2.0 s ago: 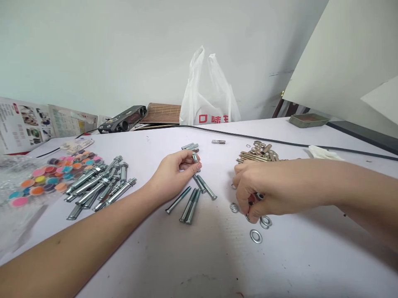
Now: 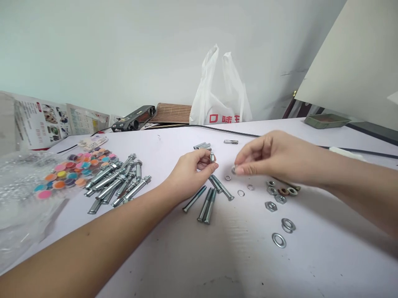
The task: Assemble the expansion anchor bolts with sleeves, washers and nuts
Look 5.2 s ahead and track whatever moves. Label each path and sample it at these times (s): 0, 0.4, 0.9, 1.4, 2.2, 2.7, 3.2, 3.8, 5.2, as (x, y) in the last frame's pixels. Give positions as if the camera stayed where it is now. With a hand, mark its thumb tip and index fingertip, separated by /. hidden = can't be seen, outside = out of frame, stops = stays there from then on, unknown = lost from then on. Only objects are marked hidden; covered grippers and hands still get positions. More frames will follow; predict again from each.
silver bolt with sleeve: (212, 158) (211, 161) (213, 159) (216, 158) (215, 162) (214, 159) (214, 160) (213, 160) (123, 147)
small silver washers: (234, 170) (209, 154) (213, 158) (215, 157) (215, 159) (213, 157) (213, 158) (213, 157) (126, 145)
silver hex nut: (271, 184) (271, 184) (271, 184) (249, 172) (214, 154) (215, 154) (214, 154) (215, 155) (128, 143)
left hand: (219, 165)/(217, 163) (218, 166)/(217, 165) (220, 166)/(216, 163) (221, 168)/(217, 168) (221, 170)/(218, 169) (221, 169)/(215, 171) (222, 170)/(215, 169) (221, 170)/(213, 171) (134, 155)/(119, 155)
right hand: (236, 176)/(236, 173) (212, 154)/(211, 153) (242, 166)/(247, 170) (263, 181)/(288, 186) (218, 157)/(209, 155) (217, 162)/(211, 150) (217, 155)/(210, 157) (217, 160)/(217, 155) (220, 161)/(217, 161)

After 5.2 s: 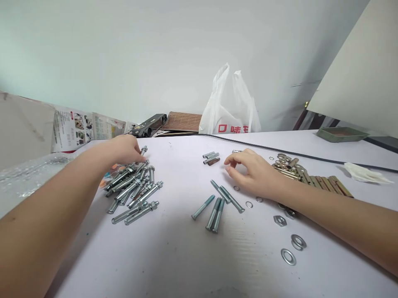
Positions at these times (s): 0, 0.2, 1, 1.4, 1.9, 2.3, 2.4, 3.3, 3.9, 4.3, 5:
silver bolt with sleeve: (141, 154) (141, 160) (146, 161) stops
silver hex nut: (145, 150) (146, 157) (151, 156) stops
silver anchor bolt: (220, 191) (220, 191) (221, 195) (215, 174) (207, 163) stops
rusty brown sleeve: (213, 161) (213, 161) (213, 161) (214, 161) (215, 161) (217, 151) (214, 154) (217, 154) (210, 159) (210, 160) (210, 166)
flat silver washer: (298, 241) (298, 241) (298, 241) (298, 241) (298, 241) (298, 241) (298, 241) (298, 241) (298, 241) (292, 233) (281, 220)
left hand: (149, 161)/(137, 161) (150, 164)/(137, 157) (156, 149)/(153, 157) (221, 160)/(218, 168) (214, 166)/(213, 167) (215, 169)/(216, 171) (215, 170)/(216, 171) (215, 170)/(215, 174) (216, 170)/(215, 172) (216, 171)/(214, 171) (217, 170)/(215, 175)
right hand: (228, 171)/(226, 171) (229, 170)/(224, 165) (228, 199)/(248, 202) (217, 169)/(233, 172) (219, 161)/(221, 163) (224, 150)/(222, 152) (223, 151)/(219, 153) (223, 148)/(216, 151) (259, 206)/(267, 205) (288, 244)/(294, 228) (270, 209)/(285, 214)

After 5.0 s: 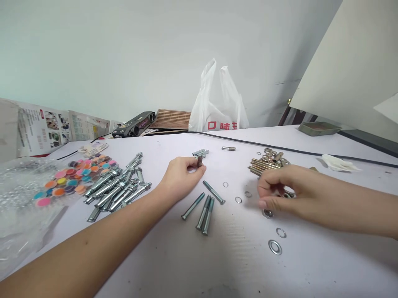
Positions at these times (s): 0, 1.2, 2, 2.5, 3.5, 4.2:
flat silver washer: (267, 213) (196, 158) (198, 161) stops
split spring washer: (239, 199) (195, 155) (199, 160) (198, 159) hidden hidden
silver hex nut: (267, 198) (267, 198) (267, 198) (242, 184) (199, 159) (200, 160)
right hand: (257, 203)/(271, 207) (199, 155)/(202, 156) (212, 159)/(216, 161) (264, 198)/(279, 201) (202, 161)/(198, 159) (207, 155)/(220, 169)

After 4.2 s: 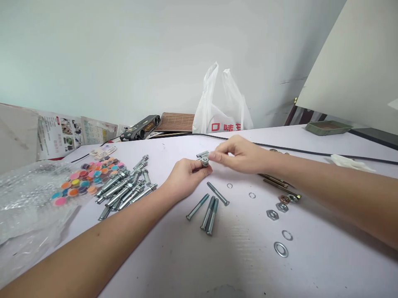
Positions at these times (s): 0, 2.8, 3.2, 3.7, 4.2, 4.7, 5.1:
silver anchor bolt: (204, 164) hidden (123, 197) stops
silver anchor bolt: (198, 207) (198, 207) (200, 202) (217, 171) (218, 170) stops
tarnished silver sleeve: (234, 148) (234, 148) (234, 148) (234, 148) (234, 148) (227, 150) (227, 157)
left hand: (213, 168)/(210, 176) (167, 177)/(157, 177) (200, 208)/(191, 213) (222, 179)/(221, 179) (223, 176)/(220, 180) (223, 178)/(219, 184) (224, 177)/(218, 186)
right hand: (211, 156)/(224, 170) (282, 176)/(300, 185) (278, 185)/(293, 193) (267, 216)/(285, 217) (241, 162)/(244, 160) (230, 153)/(230, 154) (229, 159)/(225, 160)

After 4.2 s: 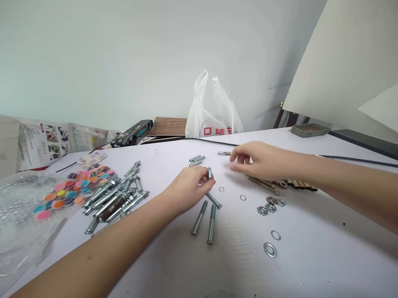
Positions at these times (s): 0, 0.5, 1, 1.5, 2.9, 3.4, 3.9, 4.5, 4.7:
tarnished silver sleeve: (225, 153) (218, 155) (217, 163) (213, 164) (211, 176) stops
thin silver ring washer: (275, 235) (275, 235) (275, 235) (275, 235) (275, 235) (276, 235) (276, 237) (278, 257) (265, 241)
right hand: (231, 167)/(234, 165) (221, 158)/(221, 159) (219, 166)/(216, 166) (214, 170)/(207, 166) (265, 218)/(269, 218) (280, 231)/(272, 226) (284, 241)/(290, 242) (279, 248)/(279, 247) (280, 250)/(274, 252)

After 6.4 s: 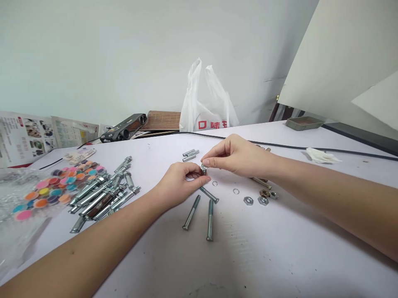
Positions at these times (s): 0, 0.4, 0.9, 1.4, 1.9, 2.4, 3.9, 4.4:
silver hex nut: (248, 200) (249, 201) (220, 165) (203, 166) (203, 166) (204, 168) (208, 172) (207, 171)
left hand: (210, 177)/(205, 182) (211, 178)/(205, 182) (211, 179)/(205, 184) (210, 180)/(208, 181) (210, 179)/(204, 184) (211, 180)/(207, 182) (211, 186)/(207, 185) (211, 187)/(203, 187)
right hand: (204, 163)/(202, 169) (243, 196)/(256, 196) (225, 173)/(222, 172) (206, 171)/(201, 169) (205, 173)/(199, 170) (207, 169)/(192, 172) (223, 155)/(229, 175) (216, 166)/(208, 164)

